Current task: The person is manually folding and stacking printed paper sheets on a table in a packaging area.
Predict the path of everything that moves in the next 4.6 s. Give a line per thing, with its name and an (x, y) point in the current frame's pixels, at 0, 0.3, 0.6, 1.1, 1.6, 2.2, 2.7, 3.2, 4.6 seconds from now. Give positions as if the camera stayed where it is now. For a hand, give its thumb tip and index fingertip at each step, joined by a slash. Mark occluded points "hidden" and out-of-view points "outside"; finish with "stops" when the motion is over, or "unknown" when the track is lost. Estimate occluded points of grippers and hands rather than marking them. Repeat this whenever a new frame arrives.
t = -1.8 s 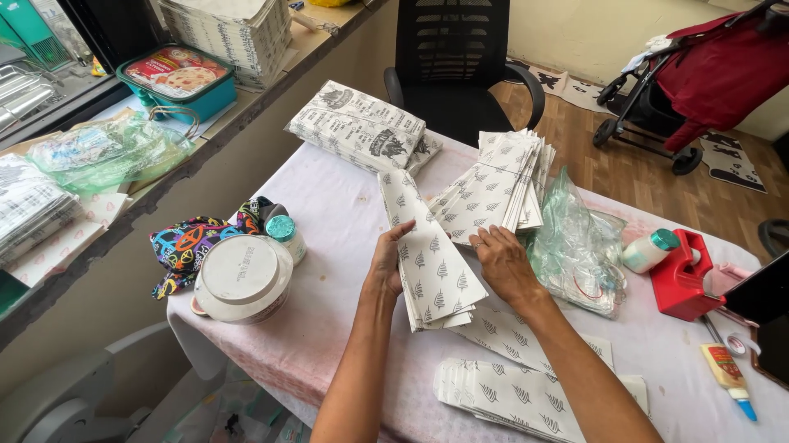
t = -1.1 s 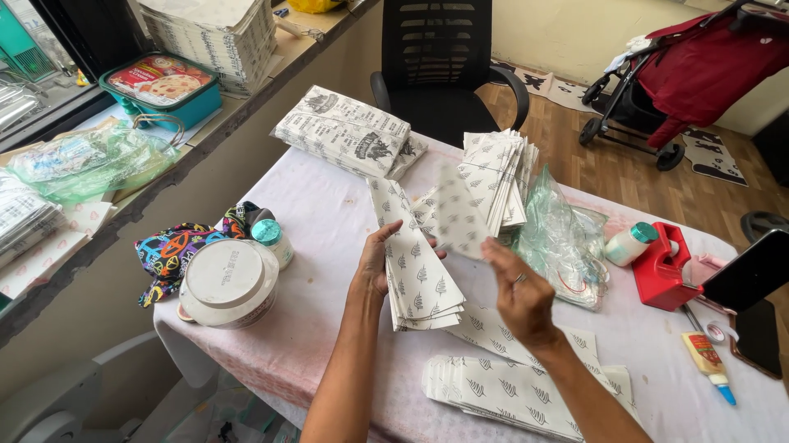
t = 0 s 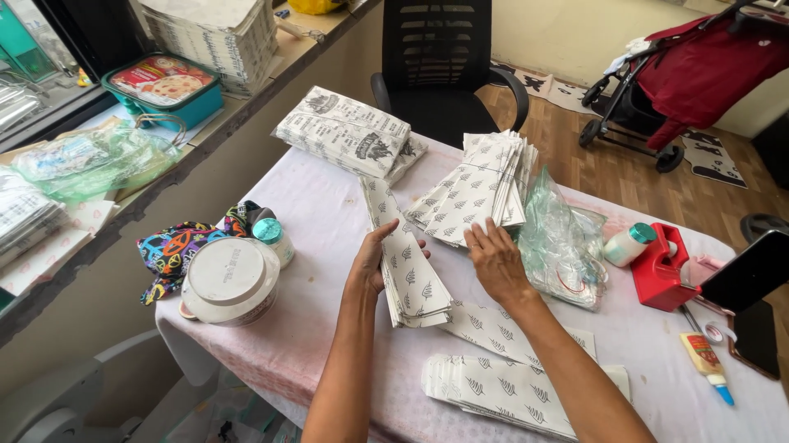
stack of leaf-printed paper sleeves: (406, 258) (410, 262) (409, 259) (408, 259) (407, 259) (406, 258) (407, 259) (404, 255) (387, 267)
left hand: (398, 218)/(413, 237) (393, 208)/(417, 231) (400, 217)/(419, 230) (401, 223)/(419, 237) (387, 207)/(423, 227) (398, 217)/(411, 233) (396, 217)/(407, 235) (397, 216)/(422, 226) (380, 314)/(385, 240)
right hand: (471, 253)/(465, 232) (469, 266)/(458, 259) (446, 290)/(434, 285) (493, 236)/(483, 230) (450, 295)/(436, 294) (460, 244)/(452, 230) (489, 244)/(480, 240) (449, 277)/(442, 255) (463, 303)/(462, 270)

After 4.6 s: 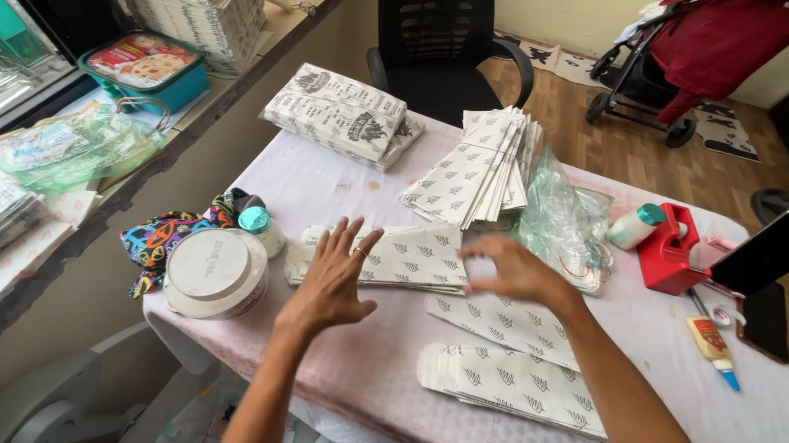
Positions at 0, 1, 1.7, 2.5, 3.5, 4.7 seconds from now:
stack of leaf-printed paper sleeves: (382, 257) (395, 259) (395, 259) (395, 264) (391, 271) (391, 271)
leaf-printed paper sleeve: (508, 324) (534, 395) (527, 389) (536, 395) (528, 388) (401, 373)
left hand: (375, 306)/(380, 229) (376, 286)/(375, 227) (374, 297)/(364, 252) (366, 251)/(355, 261) (444, 426)/(453, 369) (319, 416)/(323, 336)
right hand: (463, 294)/(461, 258) (529, 382)/(514, 346) (527, 431)/(520, 343) outside/(524, 357) (575, 361)/(582, 349) (667, 407)/(667, 393)

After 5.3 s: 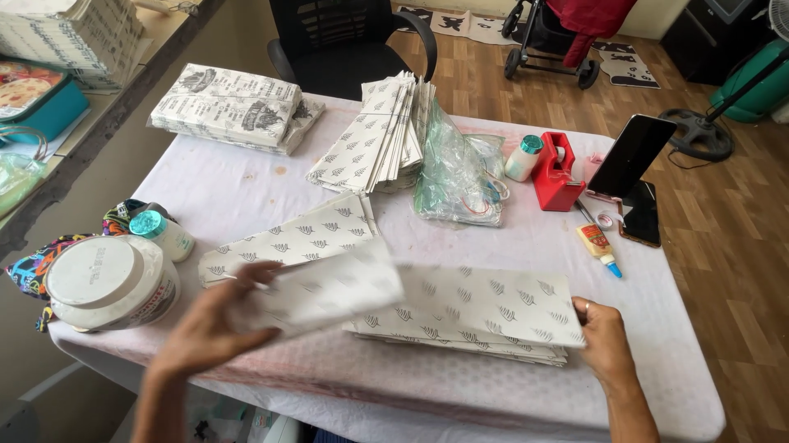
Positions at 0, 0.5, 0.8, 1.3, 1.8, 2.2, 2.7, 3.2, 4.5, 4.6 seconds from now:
stack of leaf-printed paper sleeves: (296, 240) (296, 240) (296, 240) (296, 240) (296, 240) (298, 244) (323, 251) (312, 253) stops
leaf-printed paper sleeve: (323, 293) (489, 292) (487, 319) hidden hidden hidden hidden hidden hidden hidden
pile of leaf-printed paper sleeves: (466, 322) (483, 335) (458, 329) (449, 325) (451, 321) (441, 316) stops
left hand: (275, 334)/(275, 270) (444, 333)/(446, 269) (465, 350)/(444, 296) (433, 355)/(448, 286) (423, 324)/(418, 255) (314, 271)/(305, 205) (354, 276)/(345, 219) (290, 166)/(292, 171) (292, 171)/(316, 179) (290, 173)/(304, 177)
right hand: (552, 327)/(545, 313) (553, 335)/(561, 335) (586, 303)/(582, 293) (501, 371)/(474, 286) (486, 364)/(465, 286) (484, 365)/(455, 277) (384, 278)/(388, 260) (349, 198)/(346, 174) (322, 226)/(308, 222) (328, 227)/(308, 229)

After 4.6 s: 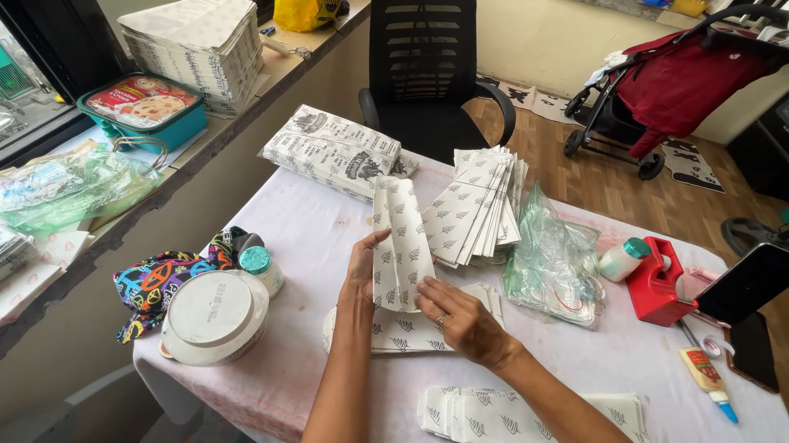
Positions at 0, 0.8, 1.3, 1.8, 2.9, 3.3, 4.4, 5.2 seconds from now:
left hand: (390, 231)/(402, 237) (389, 229)/(414, 236) (378, 226)/(401, 237) (386, 225)/(409, 236) (381, 217)/(416, 233) (377, 224)/(397, 236) (398, 226)/(405, 242) (387, 243)/(398, 249)
right hand: (436, 302)/(415, 301) (447, 263)/(445, 253) (460, 276)/(448, 269) (440, 275)/(438, 270) (432, 306)/(421, 303) (440, 266)/(441, 246) (437, 284)/(445, 279) (445, 271)/(451, 252)

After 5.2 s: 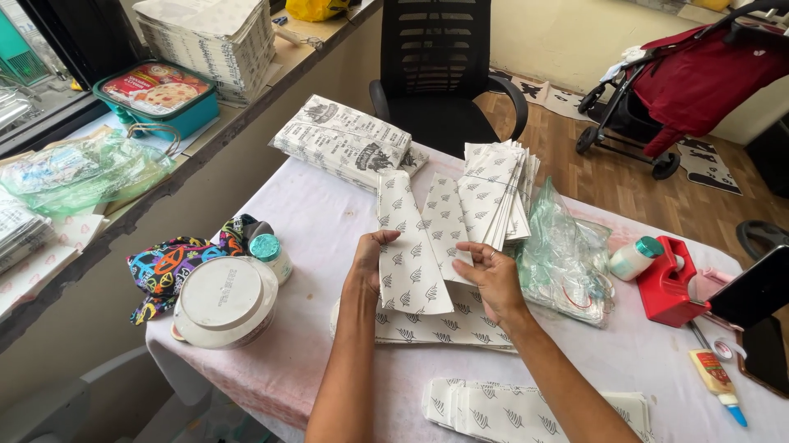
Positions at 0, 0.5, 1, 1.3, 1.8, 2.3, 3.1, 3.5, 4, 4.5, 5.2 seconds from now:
bunch of leaf-printed paper sleeves: (407, 249) (417, 243) (411, 236) (421, 239) (415, 234) (396, 238) (395, 240) (404, 242) (418, 237) (405, 244) (404, 248)
leaf-printed paper sleeve: (448, 228) (483, 193) (444, 239) (435, 237) hidden hidden hidden hidden hidden hidden hidden
left hand: (397, 235)/(407, 241) (409, 224)/(431, 229) (415, 226)/(428, 233) (423, 229)/(430, 236) (419, 221)/(442, 222) (392, 222)/(409, 226) (392, 222)/(406, 229) (400, 218)/(417, 229) (405, 220)/(421, 228) (399, 219)/(415, 229) (399, 215)/(416, 229)
right hand: (455, 264)/(462, 246) (515, 249)/(510, 221) (472, 288)/(472, 262) (471, 280)/(468, 253) (450, 271)/(453, 250) (462, 259)/(456, 250) (500, 253)/(498, 252) (454, 289)/(442, 288) (462, 262)/(469, 258) (462, 260)/(458, 252) (461, 282)/(456, 282)

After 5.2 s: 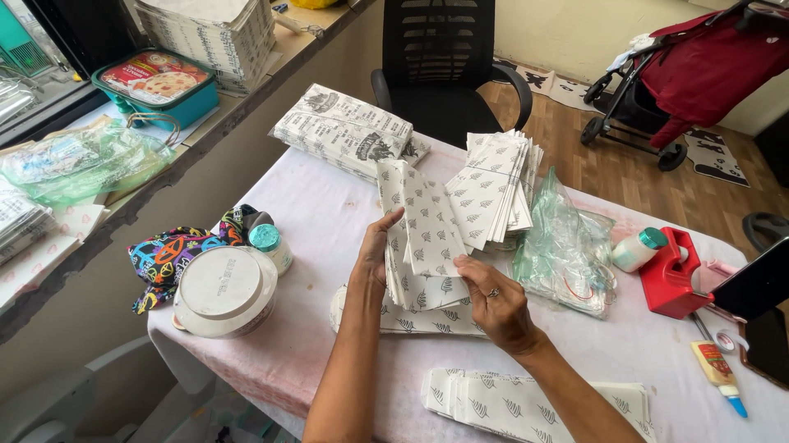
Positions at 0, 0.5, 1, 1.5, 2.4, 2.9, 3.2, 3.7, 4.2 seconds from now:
bunch of leaf-printed paper sleeves: (404, 240) (404, 239) (423, 235) (415, 230) (394, 230) (394, 235) (419, 248) (394, 234) (398, 237)
leaf-printed paper sleeve: (434, 224) (438, 226) (458, 213) (516, 166) (400, 230) hidden hidden hidden hidden
left hand: (399, 207)/(416, 221) (396, 196)/(419, 212) (419, 226)/(421, 227) (411, 219)/(429, 218) (373, 203)/(408, 198) (376, 208)/(401, 210) (397, 199)/(427, 211) (391, 208)/(404, 216) (394, 209)/(408, 222)
right hand: (461, 274)/(456, 274) (464, 274)/(466, 275) (476, 241)/(481, 235) (544, 196)/(568, 166) (467, 256)/(461, 244) (528, 257)/(517, 255) (494, 276)/(481, 271) (461, 265)/(460, 239) (504, 236)/(497, 230)

